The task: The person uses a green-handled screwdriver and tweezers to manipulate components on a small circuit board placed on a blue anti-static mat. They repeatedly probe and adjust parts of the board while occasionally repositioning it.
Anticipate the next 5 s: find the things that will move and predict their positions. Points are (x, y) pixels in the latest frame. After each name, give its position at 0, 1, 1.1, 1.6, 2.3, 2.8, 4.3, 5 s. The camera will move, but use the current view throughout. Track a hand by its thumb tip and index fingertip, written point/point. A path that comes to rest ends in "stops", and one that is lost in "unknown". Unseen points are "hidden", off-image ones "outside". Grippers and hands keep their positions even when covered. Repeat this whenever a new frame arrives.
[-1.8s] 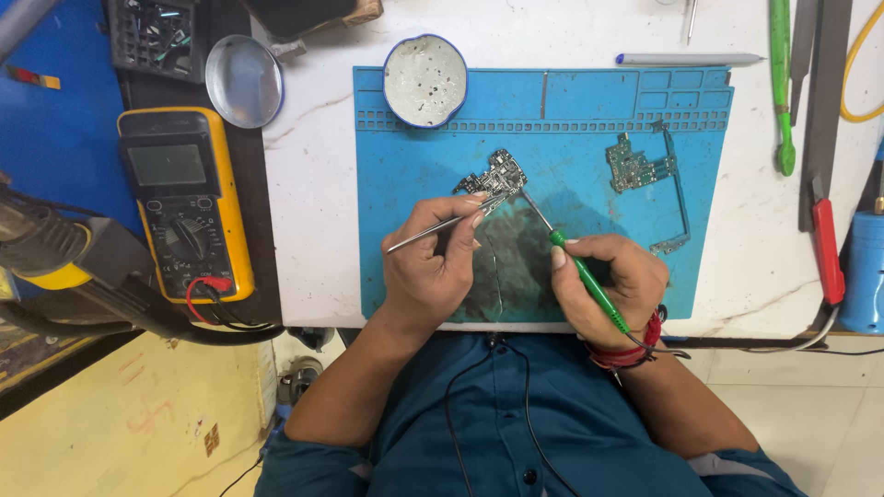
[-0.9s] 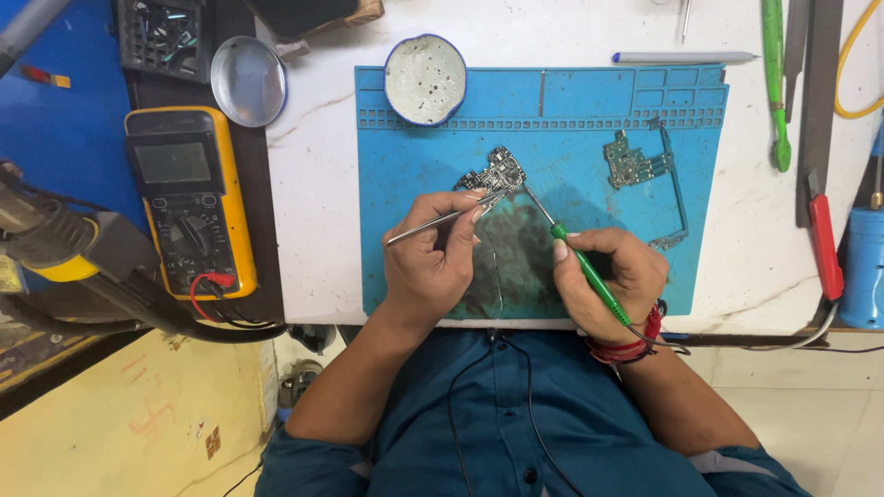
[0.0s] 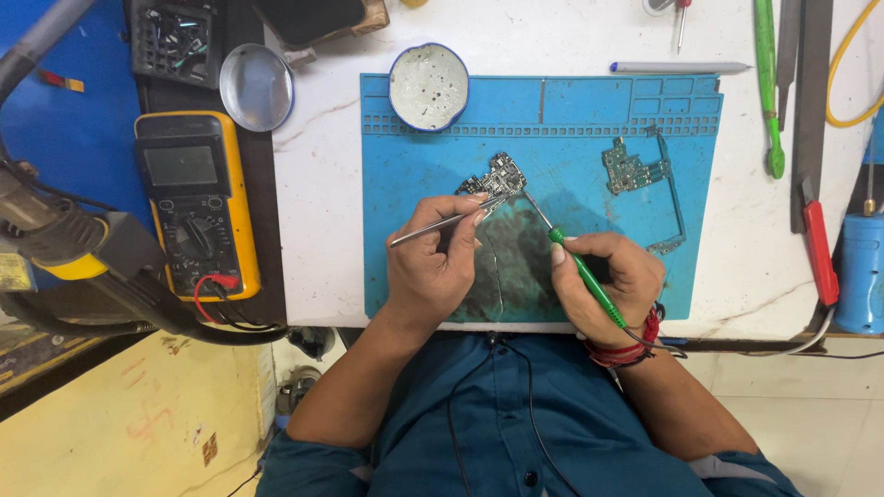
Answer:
green-handled corded screwdriver-like tool: (573, 258) (573, 260) (573, 259) (570, 260) (566, 259) (564, 260) (559, 252) (553, 243)
right hand: (561, 245)/(569, 242) (561, 250)/(569, 246) (561, 249)/(570, 244) (556, 251)/(566, 247) (554, 251)/(564, 247) (552, 252)/(563, 245) (543, 251)/(553, 237) (537, 246)/(549, 228)

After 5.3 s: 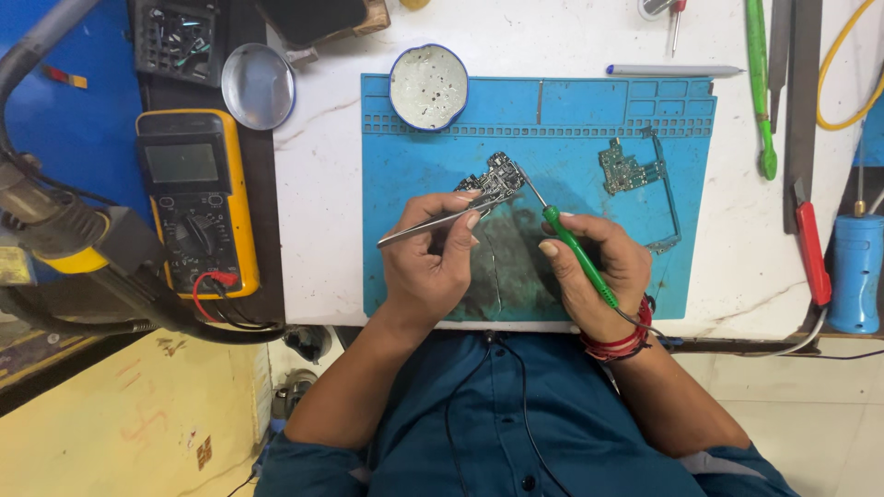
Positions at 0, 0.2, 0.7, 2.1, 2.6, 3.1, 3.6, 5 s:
metal tweezers: (439, 221) (415, 222) (437, 231) (416, 226) stops
small black circuit board: (492, 182) (490, 188) (506, 193) (499, 195) stops
left hand: (472, 217)/(461, 202) (451, 209)/(441, 197) (470, 228)/(462, 212) (447, 213)/(441, 203) stops
right hand: (546, 241)/(563, 215) (552, 245)/(563, 219) (544, 240)/(558, 206) (535, 235)/(544, 232) stops

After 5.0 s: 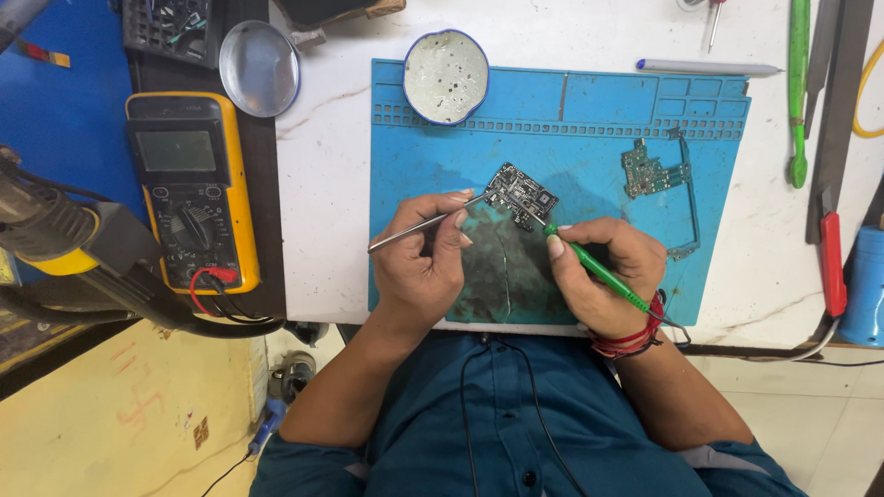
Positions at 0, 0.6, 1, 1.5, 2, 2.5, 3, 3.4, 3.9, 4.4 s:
green-handled corded screwdriver-like tool: (576, 251) (575, 252) (574, 252) (574, 251) (572, 239) (552, 209) (582, 251) (578, 254) stops
small black circuit board: (521, 195) (521, 195) (521, 195) (521, 195) (521, 195) (509, 175) stops
right hand: (556, 238)/(564, 234) (557, 238)/(564, 234) (555, 238)/(562, 235) (553, 239)/(562, 236) (550, 241)/(547, 222) (524, 238)/(534, 189) (567, 236)/(573, 228) (561, 239)/(568, 238) stops

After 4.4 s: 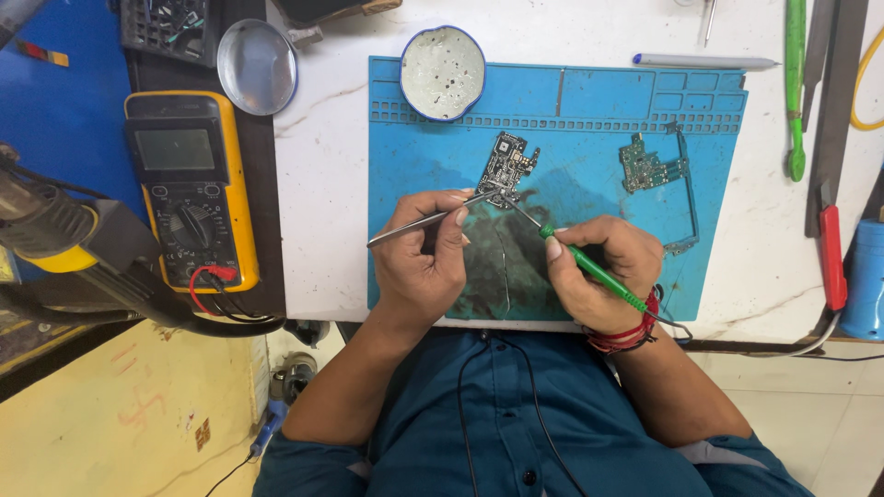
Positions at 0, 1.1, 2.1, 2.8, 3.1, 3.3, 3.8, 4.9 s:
green-handled corded screwdriver-like tool: (573, 253) (578, 251) (578, 252) (576, 251) (575, 250) (575, 250) (579, 251) (584, 226)
small black circuit board: (507, 170) (507, 170) (507, 170) (507, 170) (507, 170) (507, 170) (507, 170) (490, 184)
right hand: (556, 236)/(565, 236) (560, 235)/(568, 236) (559, 236)/(569, 238) (559, 235)/(564, 236) (560, 233)/(566, 234) (558, 235)/(565, 236) (562, 234)/(571, 236) (577, 229)/(572, 199)

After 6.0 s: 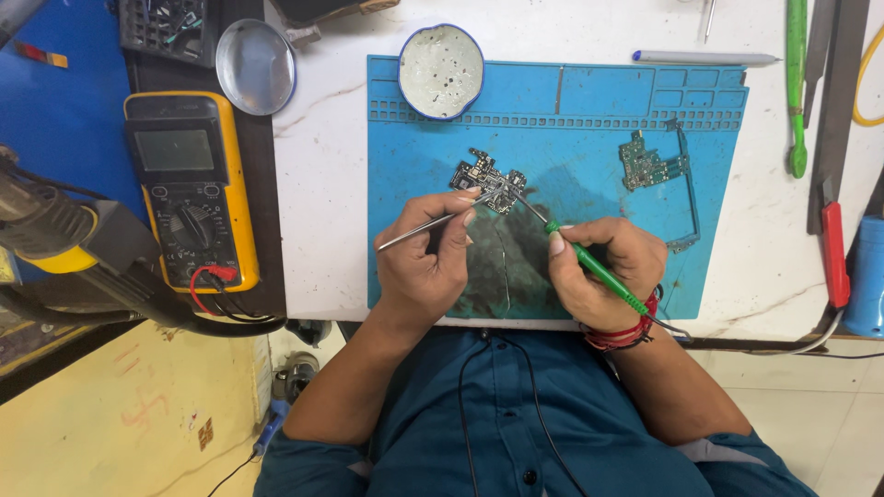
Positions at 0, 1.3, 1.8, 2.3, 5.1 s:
green-handled corded screwdriver-like tool: (576, 250) (581, 261) (578, 270) (576, 264) (578, 236)
metal tweezers: (437, 222) (316, 177) hidden hidden hidden
black smartphone: (320, 6) (320, 6) outside outside outside
left hand: (468, 211)/(462, 203) (337, 178)/(360, 160) unknown
right hand: (558, 230)/(569, 236) (561, 241)/(572, 244) (559, 253)/(570, 250) (555, 247)/(564, 244) (545, 235)/(555, 219)

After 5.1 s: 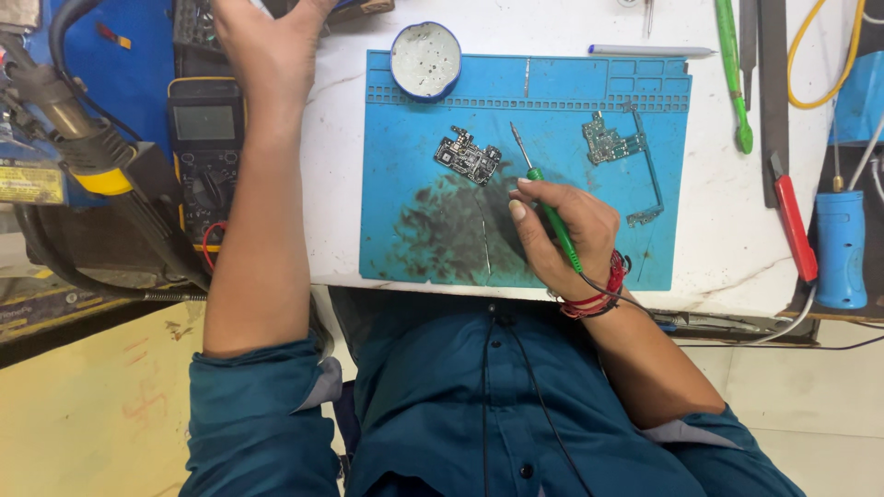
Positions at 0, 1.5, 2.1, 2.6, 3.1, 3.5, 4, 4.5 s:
green-handled corded screwdriver-like tool: (546, 200) (501, 224) (422, 213) (426, 215) (428, 220) (470, 200) (621, 218) (620, 197)
left hand: outside (506, 251)/(518, 246) (446, 238)/(453, 232) (452, 242)/(459, 240) (451, 245)/(457, 240) (485, 230)/(500, 227) (512, 234)/(501, 206) (363, 43)/(299, 4)
right hand: (518, 203)/(524, 184) (489, 263)/(501, 216) unknown

